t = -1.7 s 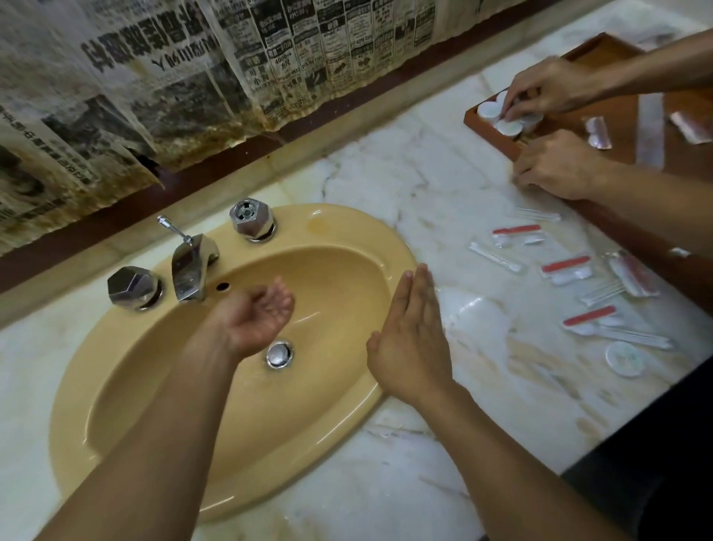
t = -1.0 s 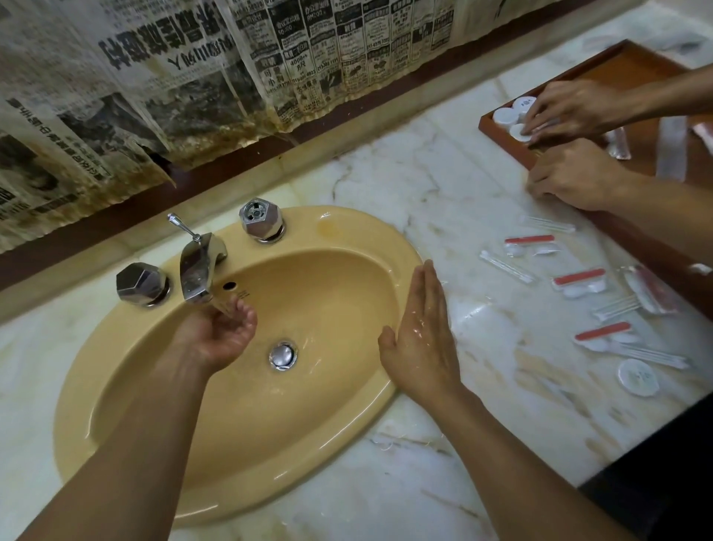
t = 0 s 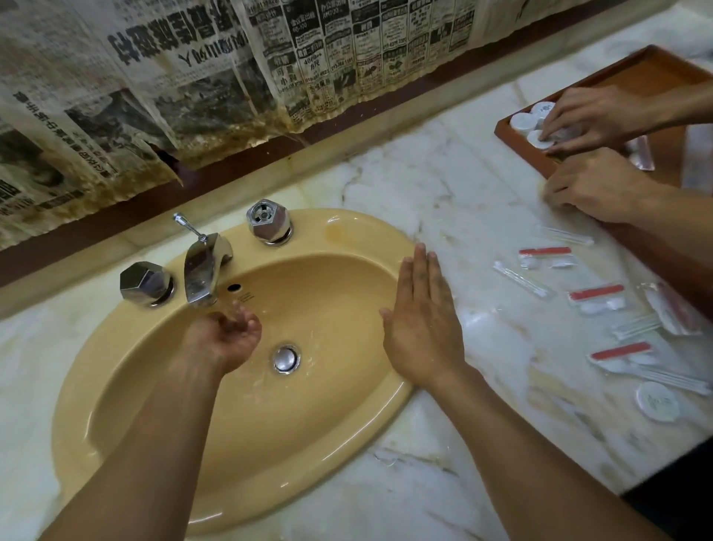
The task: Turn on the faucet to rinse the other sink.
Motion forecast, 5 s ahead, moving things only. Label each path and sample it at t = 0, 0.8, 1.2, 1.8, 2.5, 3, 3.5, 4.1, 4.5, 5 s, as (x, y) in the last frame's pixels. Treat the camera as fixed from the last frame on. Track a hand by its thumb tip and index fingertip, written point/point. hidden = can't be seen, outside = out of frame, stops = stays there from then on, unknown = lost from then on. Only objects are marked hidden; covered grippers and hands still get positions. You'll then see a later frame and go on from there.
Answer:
left hand: (240, 320)/(239, 304) (245, 322)/(256, 311) (256, 301)/(260, 290) (247, 315)/(258, 300) (243, 299)/(255, 286) (254, 277)/(278, 264) (255, 301)/(255, 288) (230, 331)/(243, 321) (266, 268)/(287, 256) (192, 392)/(210, 391)
right hand: (388, 306)/(415, 259) (337, 222)/(357, 211) (381, 282)/(398, 236) (323, 221)/(327, 198) (361, 269)/(371, 227) (290, 265)/(295, 203) (310, 270)/(303, 228) (299, 270)/(296, 218) (311, 258)/(301, 220) (310, 272)/(296, 225)

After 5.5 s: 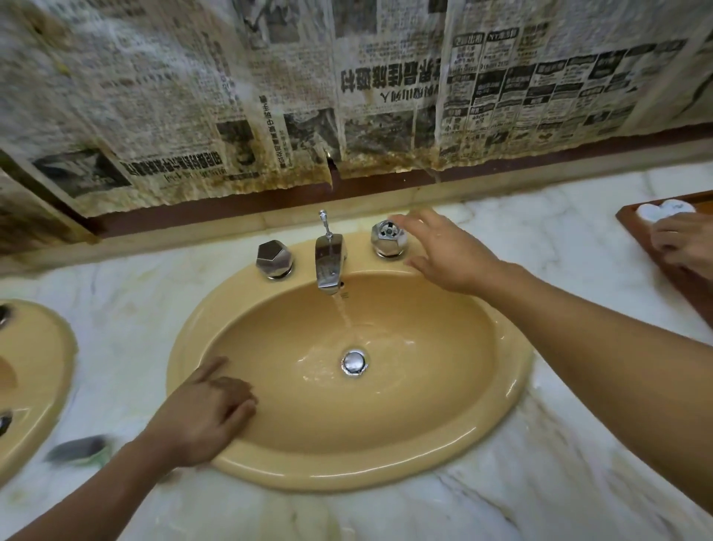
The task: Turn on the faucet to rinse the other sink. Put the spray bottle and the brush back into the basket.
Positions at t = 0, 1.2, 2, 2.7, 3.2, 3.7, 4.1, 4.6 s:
light green scrub brush: (95, 452) (95, 452) (95, 452) (95, 452) (95, 452) (95, 452) (106, 448) (111, 450)
left hand: (248, 398)/(250, 407) (241, 395)/(240, 411) (240, 399)/(245, 414) (302, 512)/(299, 467) outside outside outside outside
right hand: (406, 256)/(391, 214) (387, 252)/(371, 227) (389, 265)/(375, 229) (382, 492)/(392, 429) (227, 509)/(246, 431) (106, 505)/(111, 453) (132, 487)/(123, 468) (142, 491)/(124, 477)

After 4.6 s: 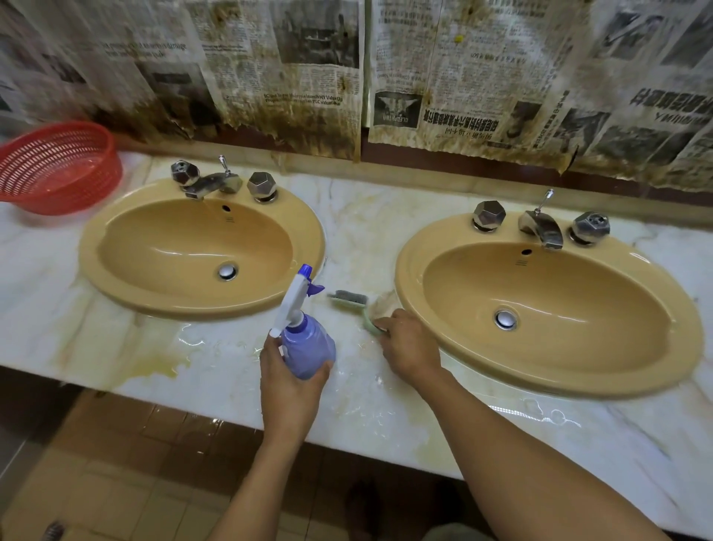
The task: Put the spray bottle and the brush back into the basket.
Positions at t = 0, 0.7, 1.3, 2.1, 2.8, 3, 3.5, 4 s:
purple spray bottle: (304, 338) (430, 374) (335, 438) (54, 367) outside outside (34, 152) (34, 159)
light green scrub brush: (362, 305) (529, 344) (441, 368) (207, 290) (66, 160) (49, 139) (69, 159) (74, 163)
left hand: (332, 360)/(283, 327) (467, 426)/(411, 362) (381, 494)/(310, 433) (71, 405)/(19, 361) outside outside (41, 171)/(12, 158) (39, 163)/(23, 160)
right hand: (388, 336)/(371, 324) (536, 400)/(534, 376) (446, 414)/(447, 396) (204, 332)/(206, 315) (62, 187)/(59, 178) (42, 160)/(47, 155) (65, 155)/(78, 158) (70, 160)/(82, 165)

